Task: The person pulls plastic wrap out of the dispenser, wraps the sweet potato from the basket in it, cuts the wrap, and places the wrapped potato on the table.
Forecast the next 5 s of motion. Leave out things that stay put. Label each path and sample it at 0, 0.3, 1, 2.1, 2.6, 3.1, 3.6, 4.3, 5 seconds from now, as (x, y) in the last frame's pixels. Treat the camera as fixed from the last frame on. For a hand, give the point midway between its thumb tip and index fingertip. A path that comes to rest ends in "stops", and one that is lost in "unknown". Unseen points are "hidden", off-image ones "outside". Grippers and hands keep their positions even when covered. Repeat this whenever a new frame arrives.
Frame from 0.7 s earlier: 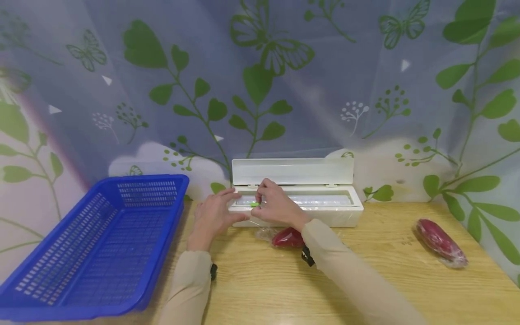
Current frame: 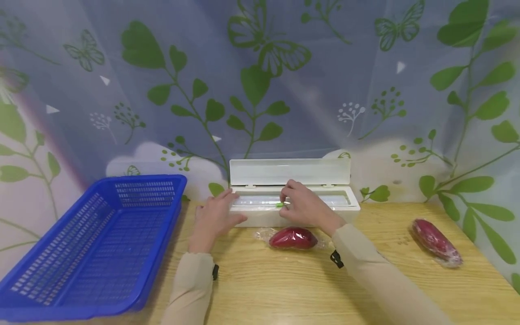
small green slide cutter: (280, 205) (284, 206) (293, 208) (317, 204) (322, 205) (323, 204) (325, 204) (326, 204) (344, 205)
right hand: (283, 206) (278, 207) (289, 207) (314, 208) (317, 208) (318, 208) (321, 208) (322, 208) (338, 207)

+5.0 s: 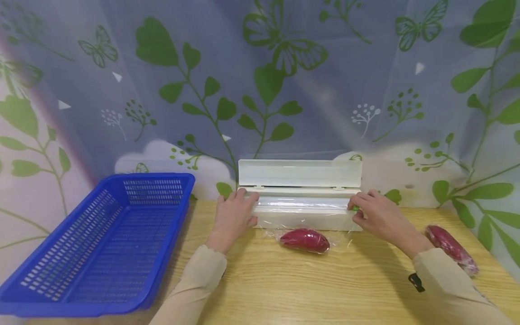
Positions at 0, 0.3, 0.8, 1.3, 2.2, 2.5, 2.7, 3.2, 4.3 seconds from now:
right hand: (349, 210) (349, 212) (350, 211) (350, 211) (359, 211) (362, 209) (362, 210) (366, 211) (343, 242)

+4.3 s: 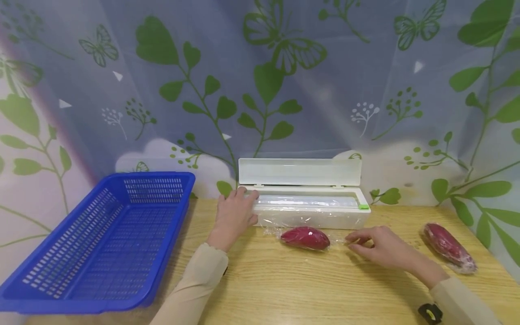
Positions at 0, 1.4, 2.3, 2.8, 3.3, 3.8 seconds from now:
purple sweet potato in plastic wrap: (305, 238) (304, 238) (300, 251) (304, 251) stops
left hand: (258, 203) (257, 207) (283, 223) (300, 238) (296, 237) (302, 246)
right hand: (343, 241) (308, 234) (305, 248) (340, 231) (347, 239) (333, 231)

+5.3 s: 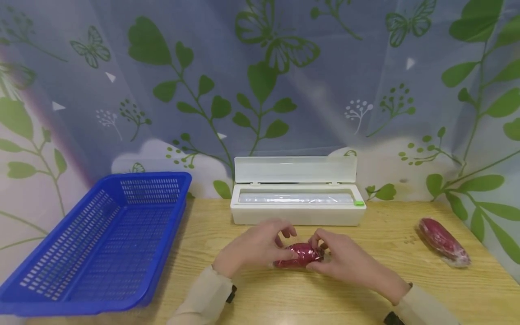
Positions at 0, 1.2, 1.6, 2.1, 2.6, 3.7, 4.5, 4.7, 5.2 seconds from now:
purple sweet potato in plastic wrap: (299, 255) (298, 256) (298, 254) (300, 248) (297, 246) (297, 236) (297, 250) stops
left hand: (294, 241) (286, 246) (293, 249) (284, 240) (279, 238) (283, 230) (284, 249) (280, 252) (284, 247)
right hand: (308, 254) (302, 254) (301, 249) (310, 245) (314, 244) (304, 231) (307, 248) (306, 245) (312, 243)

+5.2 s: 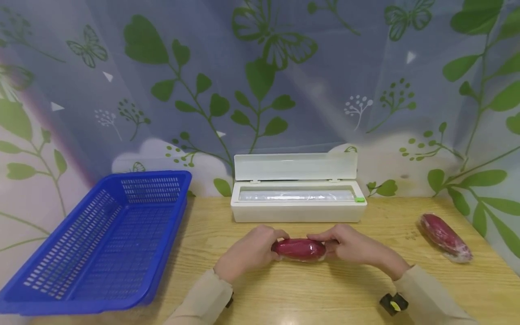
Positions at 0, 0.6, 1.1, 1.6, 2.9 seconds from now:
purple sweet potato in plastic wrap: (299, 249) (300, 252) (301, 251) (311, 250) (398, 221)
left hand: (284, 245) (293, 248) (292, 247) (290, 234) (250, 244)
right hand: (313, 240) (307, 248) (306, 250) (312, 249) (395, 229)

